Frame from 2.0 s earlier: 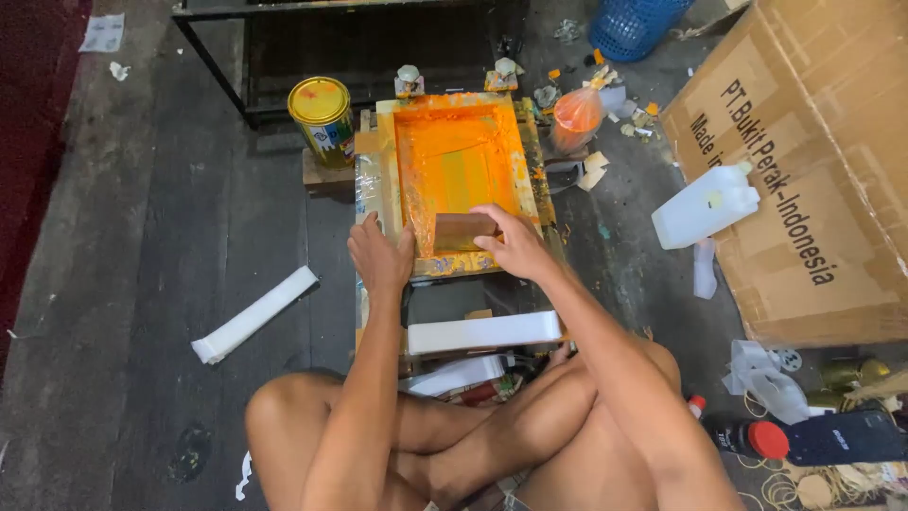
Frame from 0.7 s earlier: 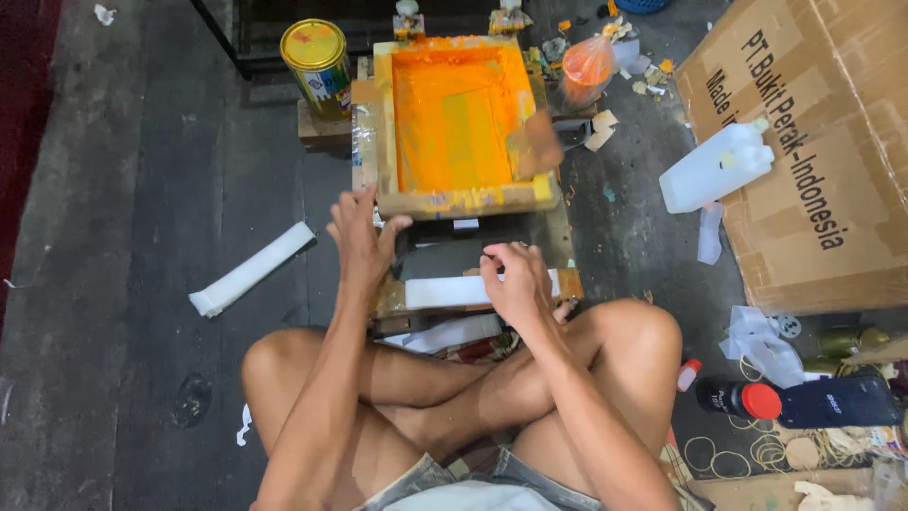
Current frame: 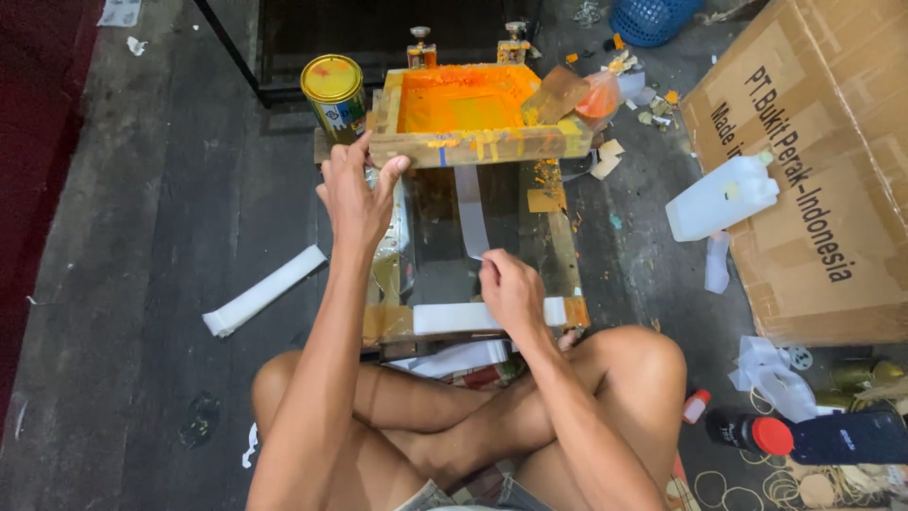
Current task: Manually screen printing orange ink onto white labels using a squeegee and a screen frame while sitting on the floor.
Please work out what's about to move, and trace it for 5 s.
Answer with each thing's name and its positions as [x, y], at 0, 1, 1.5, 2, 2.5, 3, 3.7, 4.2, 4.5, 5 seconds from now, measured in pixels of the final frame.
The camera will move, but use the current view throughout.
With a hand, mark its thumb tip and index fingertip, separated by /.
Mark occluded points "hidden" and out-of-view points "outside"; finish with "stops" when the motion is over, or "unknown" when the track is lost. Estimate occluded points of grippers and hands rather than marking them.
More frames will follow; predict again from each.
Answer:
wooden screen frame with orange ink: [472, 111] [454, 164] stops
translucent white label strip: [471, 210] [392, 226] [219, 264] [232, 295] [267, 281] [262, 285] [250, 289] stops
stack of white label strips: [485, 315] [485, 315] [485, 315] [485, 315] [485, 315] [485, 315] [485, 315] [485, 315] [455, 318] [470, 331]
left hand: [408, 156]/[372, 134] [340, 219]/[380, 247] [219, 298]/[230, 313] [223, 315]/[230, 310] [230, 313]/[218, 310] [248, 326]/[222, 300] [237, 330]/[216, 296] [393, 303]/[395, 296] [421, 320]/[419, 304] [439, 319]/[438, 314]
right hand: [486, 264]/[481, 264] [405, 240]/[421, 233] [248, 245]/[274, 225] [253, 243]/[274, 225] [312, 243]/[312, 233] [313, 258]/[301, 234] [300, 270]/[278, 251] [470, 288]/[458, 275] [493, 319]/[487, 300] [462, 325]/[459, 288]

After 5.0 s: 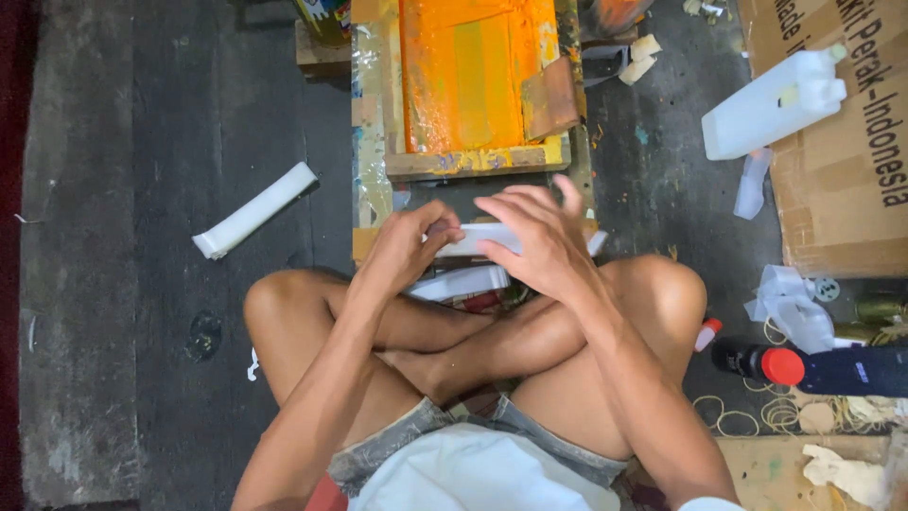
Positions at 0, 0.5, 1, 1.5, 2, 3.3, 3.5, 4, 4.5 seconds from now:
wooden screen frame with orange ink: [474, 74] [474, 74] [474, 74] [474, 74] [474, 74] [476, 47] [481, 26] outside outside
translucent white label strip: [490, 236] [465, 230] [486, 241] [486, 215] [487, 204] [517, 199] [516, 167] [490, 111] [482, 105]
left hand: [456, 236]/[455, 231] [399, 224]/[399, 216] [502, 247]/[506, 231] [411, 203]/[424, 204] [401, 188]/[412, 194] [403, 166]/[391, 142] [401, 133]/[382, 112] [387, 45]/[362, 23] [387, 46]/[360, 27]
right hand: [481, 243]/[479, 202] [542, 225]/[532, 222] [522, 237]/[509, 228] [570, 209]/[560, 190] [585, 200]/[573, 190] [600, 209]/[581, 206] [568, 194]/[558, 183] [489, 202]/[493, 177] [473, 186]/[483, 157]

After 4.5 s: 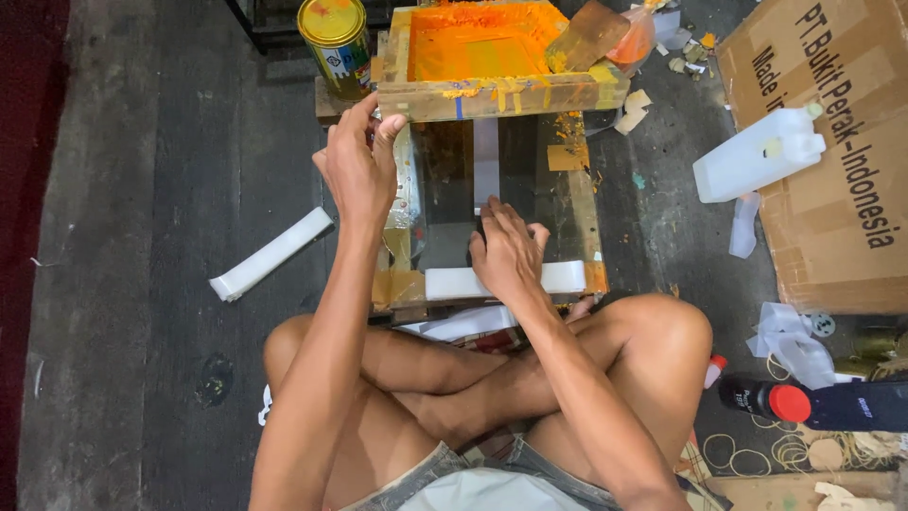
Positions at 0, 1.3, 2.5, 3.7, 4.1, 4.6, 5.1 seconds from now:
wooden screen frame with orange ink: [494, 57] [493, 55] [493, 60] [481, 116] stops
left hand: [406, 115]/[381, 98] [403, 113]/[377, 96] [403, 114]/[377, 100] [416, 226]/[399, 202] [438, 249]/[420, 219] [445, 306]/[465, 279] [436, 294]/[436, 282]
right hand: [478, 236]/[487, 209] [487, 245]/[491, 223] [487, 248]/[490, 231] [504, 256]/[496, 245] [520, 264]/[514, 250] [549, 299]/[532, 272] [542, 275]/[546, 275]

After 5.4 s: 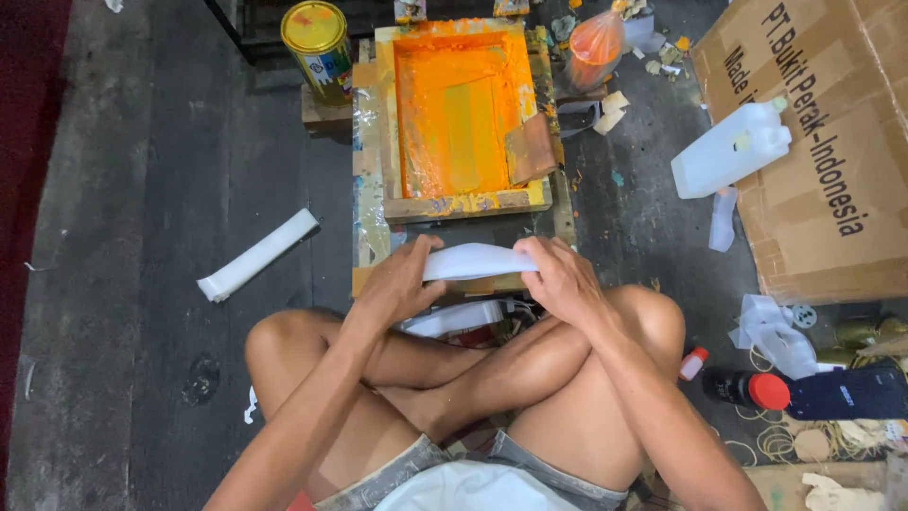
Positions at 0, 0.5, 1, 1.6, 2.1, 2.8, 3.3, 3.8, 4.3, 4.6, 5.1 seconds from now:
wooden squeegee: [531, 149] [531, 149] [531, 149] [531, 149] [528, 135] [454, 111] [456, 185] [459, 157] [459, 98] [449, 143] [458, 196]
stack of white label strips: [480, 261] [479, 270] [479, 269] [477, 266] [471, 284] stops
left hand: [446, 284]/[437, 248] [438, 292]/[430, 253] [430, 289]/[429, 256] [436, 283]/[425, 244] [396, 147]/[389, 149] [394, 128]/[385, 128] [404, 150]/[379, 136] [399, 141]/[384, 135] [389, 113]/[390, 119] [393, 125]/[380, 125] [408, 173]/[381, 168]
right hand: [529, 267]/[516, 252] [528, 284]/[521, 238] [556, 263]/[554, 251] [561, 252]/[559, 240] [526, 152]/[544, 157] [466, 130]/[461, 121] [465, 194]/[465, 192] [476, 174]/[471, 161] [478, 120]/[471, 103] [473, 159]/[464, 148] [475, 205]/[470, 191]

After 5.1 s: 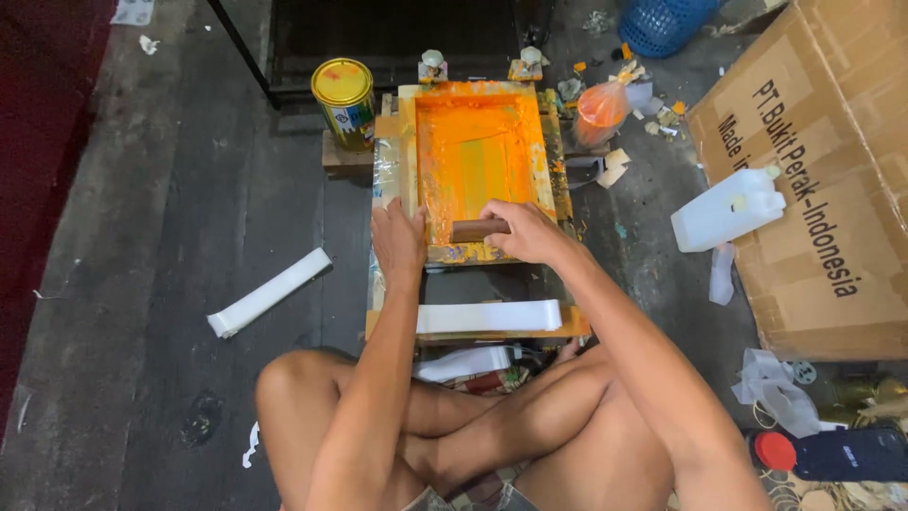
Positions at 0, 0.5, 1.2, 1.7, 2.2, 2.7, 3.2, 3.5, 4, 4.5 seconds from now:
wooden squeegee: [480, 230] [476, 203] [477, 195] [483, 231] [476, 206] [476, 163] [482, 233] [485, 230] [480, 204] [479, 173]
left hand: [425, 208]/[399, 202] [414, 185]/[399, 183] [415, 175]/[402, 174] [418, 211]/[399, 209] [409, 188]/[401, 189] [416, 169]/[399, 163] [417, 202]/[400, 203] [420, 215]/[400, 215] [417, 185]/[401, 181] [416, 170]/[403, 173]
right hand: [490, 240]/[486, 226] [489, 220]/[488, 192] [487, 209]/[487, 188] [492, 242]/[493, 216] [490, 218]/[486, 196] [487, 174]/[485, 160] [493, 243]/[493, 223] [496, 241]/[494, 219] [490, 214]/[486, 193] [486, 185]/[485, 166]

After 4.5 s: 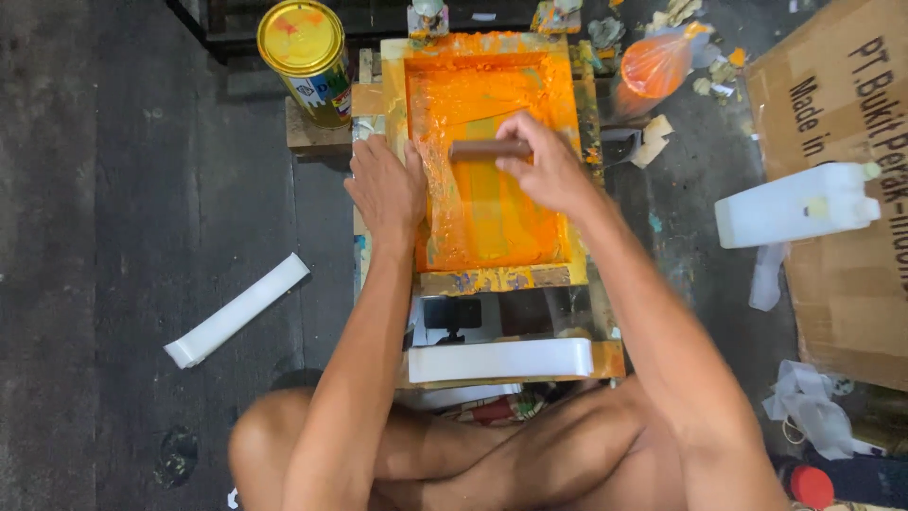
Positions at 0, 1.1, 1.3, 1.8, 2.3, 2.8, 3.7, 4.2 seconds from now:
wooden squeegee: [490, 150] [491, 206] [488, 171] [494, 177] [500, 235] [492, 171] [501, 242] [497, 198]
left hand: [405, 141]/[389, 143] [409, 188]/[389, 188] [407, 163]/[391, 165] [394, 155]/[388, 134] [392, 197]/[387, 174] [388, 201]/[398, 191] [389, 211]/[388, 189] [391, 212]/[399, 198]
right hand: [498, 161]/[497, 136] [509, 223]/[500, 194] [502, 184]/[496, 152] [503, 187]/[501, 164] [517, 249]/[513, 224] [512, 186]/[507, 151] [516, 253]/[511, 234] [516, 210]/[508, 179]

